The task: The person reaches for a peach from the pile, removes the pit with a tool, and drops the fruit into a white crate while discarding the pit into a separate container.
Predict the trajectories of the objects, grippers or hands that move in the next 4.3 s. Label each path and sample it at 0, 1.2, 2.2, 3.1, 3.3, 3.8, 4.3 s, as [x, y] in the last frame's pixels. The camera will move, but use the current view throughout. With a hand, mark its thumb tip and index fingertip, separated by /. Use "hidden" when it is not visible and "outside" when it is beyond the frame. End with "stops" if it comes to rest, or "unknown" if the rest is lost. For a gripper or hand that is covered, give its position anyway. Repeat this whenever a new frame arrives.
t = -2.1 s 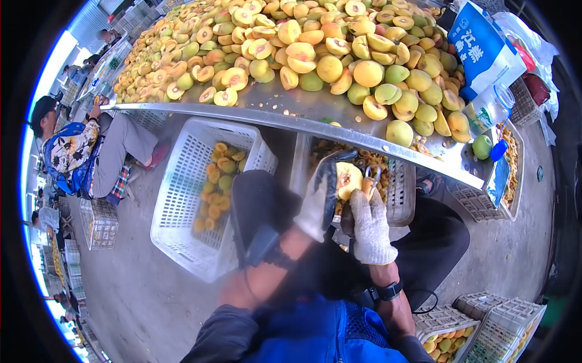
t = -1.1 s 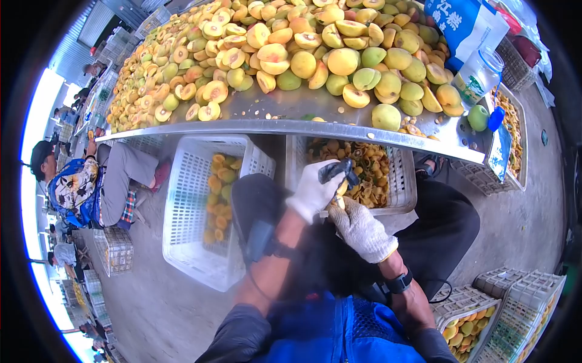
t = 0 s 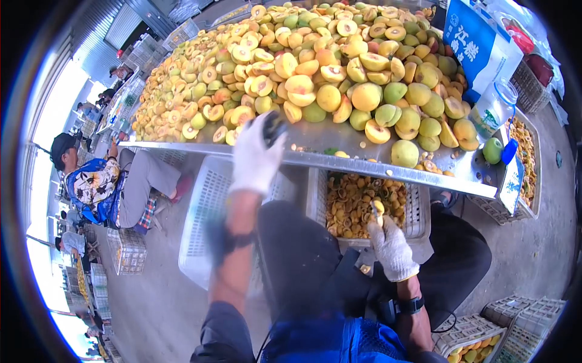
metal loop pitting tool: [378, 213] [368, 211] [357, 226] [361, 226] [363, 225] [360, 225] [364, 230]
yellow peach half: [328, 97] [344, 201] [358, 214] [364, 212] [365, 212] [363, 209] [359, 208]
left hand: [283, 133]/[273, 114] [330, 180]/[341, 164] [356, 205]/[361, 197] [361, 193]/[370, 195] [358, 199]/[367, 199] [353, 193]/[361, 195] [330, 208]/[349, 212]
right hand: [372, 227]/[375, 227] [362, 232]/[364, 220] [353, 242]/[350, 245] [353, 237]/[353, 245] [355, 241]/[351, 251] [354, 238]/[350, 248] [363, 235]/[357, 254]

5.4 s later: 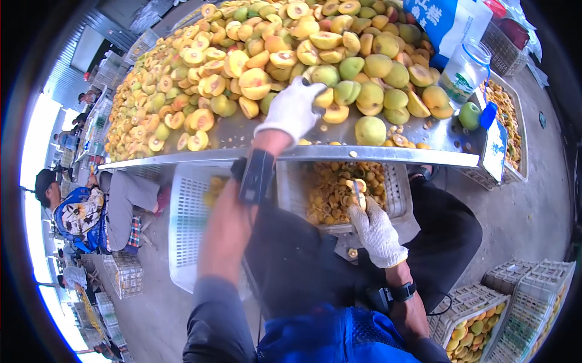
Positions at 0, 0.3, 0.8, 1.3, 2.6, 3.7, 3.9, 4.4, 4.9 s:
metal loop pitting tool: [358, 195] [370, 190] [328, 211] [345, 198] [331, 209] [330, 208] [329, 211] [333, 220] [343, 214]
orange-yellow peach half: [322, 96] [309, 146] [301, 194] [314, 194] [316, 196] [326, 197] [328, 197] [338, 211] [295, 198]
left hand: [320, 113]/[322, 86] [296, 165]/[299, 130] [296, 187]/[303, 172] [299, 191]/[316, 173] [295, 178]/[304, 163] [331, 202]/[326, 186] [330, 199]/[328, 186] [334, 200]/[339, 190] [271, 173]/[303, 162]
right hand: [354, 211]/[359, 205] [364, 202]/[357, 210] [326, 225]/[328, 230] [338, 212]/[334, 209] [331, 223]/[339, 221] [327, 218]/[336, 220] [326, 220]/[329, 220] [328, 237]/[325, 245] [345, 220]/[339, 241]

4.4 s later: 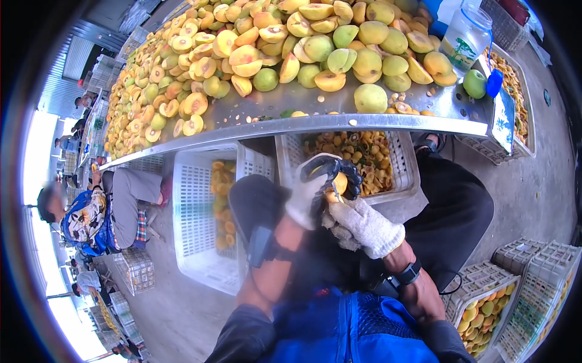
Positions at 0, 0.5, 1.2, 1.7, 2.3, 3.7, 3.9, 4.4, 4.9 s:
metal loop pitting tool: [335, 194] [345, 187] [352, 174] [381, 155] [343, 179] [351, 180] [356, 175] [354, 172] [378, 163]
orange-yellow peach half: [339, 183] [294, 171] hidden hidden hidden hidden hidden hidden hidden
yellow peach half: [329, 81] [329, 81] [329, 81] [354, 161] [321, 173] [303, 168] [256, 174] hidden hidden
green peach half: [342, 60] [342, 60] [342, 60] [342, 60] [342, 60] [342, 60] [342, 60] [339, 90] [331, 138]
left hand: [334, 173]/[339, 161] [265, 148]/[299, 134] [321, 98]/[309, 69] [331, 190]/[347, 136] [316, 172]/[315, 143] [285, 153]/[305, 143] [217, 172]/[228, 161] [340, 93]/[324, 76] [342, 141]/[320, 108]
right hand: [330, 213]/[328, 222] [348, 194]/[343, 217] [347, 191]/[348, 193] [359, 183]/[361, 176] [342, 205]/[350, 191] [348, 199]/[345, 204] [355, 192]/[358, 195] [355, 188]/[359, 187] [367, 184]/[367, 171]

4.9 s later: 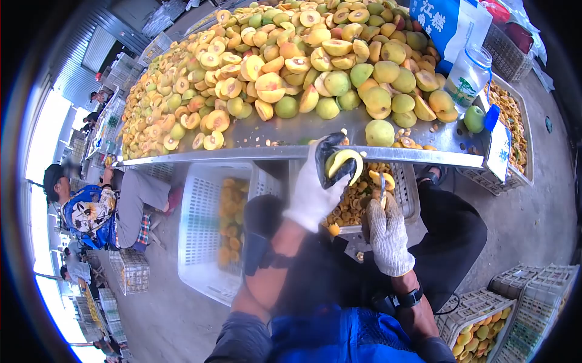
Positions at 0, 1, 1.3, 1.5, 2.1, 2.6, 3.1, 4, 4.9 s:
metal loop pitting tool: [383, 191] [351, 201] [348, 205] [343, 205] [340, 203] [340, 207] [342, 214] [341, 213] [374, 197]
green peach half: [345, 166] [346, 188] [345, 189] [338, 196] [334, 193] [339, 195] [337, 202] [340, 199] [322, 185]
left hand: [354, 170]/[337, 140] [338, 184]/[338, 171] [340, 183]/[339, 171] [342, 188]/[343, 177] [323, 179]/[329, 175] [339, 183]/[340, 177] [341, 200]/[344, 189] [328, 180]/[342, 173] [311, 169]/[320, 151]
right hand: [372, 209]/[373, 198] [348, 213]/[353, 211] [342, 217]/[347, 213] [342, 218]/[350, 217] [337, 214]/[342, 211] [336, 218]/[340, 212] [337, 226]/[339, 227] [334, 225]/[338, 227] [367, 210]/[363, 218]

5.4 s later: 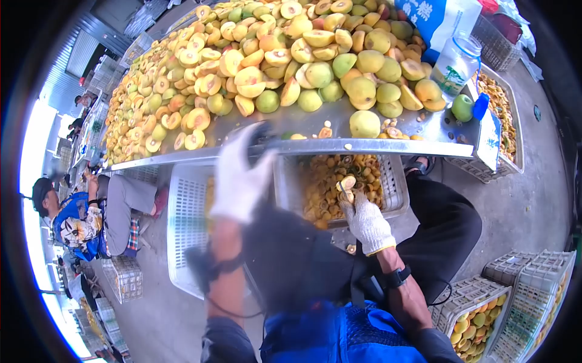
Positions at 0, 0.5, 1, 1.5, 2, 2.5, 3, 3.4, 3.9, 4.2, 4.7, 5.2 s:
metal loop pitting tool: [348, 193] [361, 189] [377, 206] [363, 200] [358, 186] [335, 199] [331, 198] [329, 201] [334, 211] [330, 212] [335, 215] [335, 213]
yellow-green peach half: [365, 124] [369, 124] [299, 154] [304, 201] [310, 189] [321, 197] [327, 194] [326, 196] [326, 200] [329, 200] [333, 205] [336, 200]
left hand: [272, 152]/[259, 125] [371, 130]/[364, 106] [263, 145]/[300, 134] [297, 181]/[307, 188] [311, 190]/[312, 169] [300, 176]/[331, 180] [307, 176]/[324, 178] [312, 177]/[326, 179] [319, 179]/[337, 185] [316, 176]/[330, 179] [331, 189]/[338, 185] [336, 185]/[341, 181]
right hand: [346, 205]/[355, 205] [363, 203]/[368, 180] [384, 218]/[382, 208] [368, 209]/[373, 204] [359, 199]/[366, 195] [335, 215]/[347, 208] [334, 213]/[342, 206] [330, 215]/[338, 210] [334, 223]/[340, 220] [330, 222]/[339, 221] [333, 233]/[331, 239] [332, 229]/[330, 239]

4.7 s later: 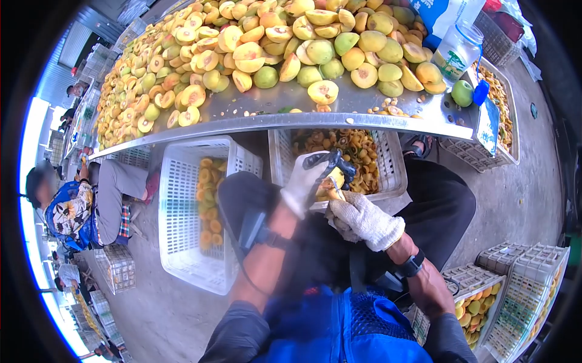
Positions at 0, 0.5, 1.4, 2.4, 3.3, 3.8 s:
metal loop pitting tool: [336, 191] [335, 189] [336, 189] [354, 172] [342, 163] [337, 177]
pale yellow peach half: [323, 92] [323, 92] [323, 92] [327, 90] [332, 156] [336, 161]
left hand: [333, 162]/[339, 160] [338, 159]/[342, 155] [340, 160]/[343, 158] [331, 96]/[315, 77] [314, 144]/[324, 134] [325, 135]/[340, 145]
right hand: [334, 209]/[330, 216] [333, 205]/[330, 216] [330, 208]/[330, 218] [353, 187]/[355, 181] [341, 180]/[351, 175] [335, 192]/[341, 184]

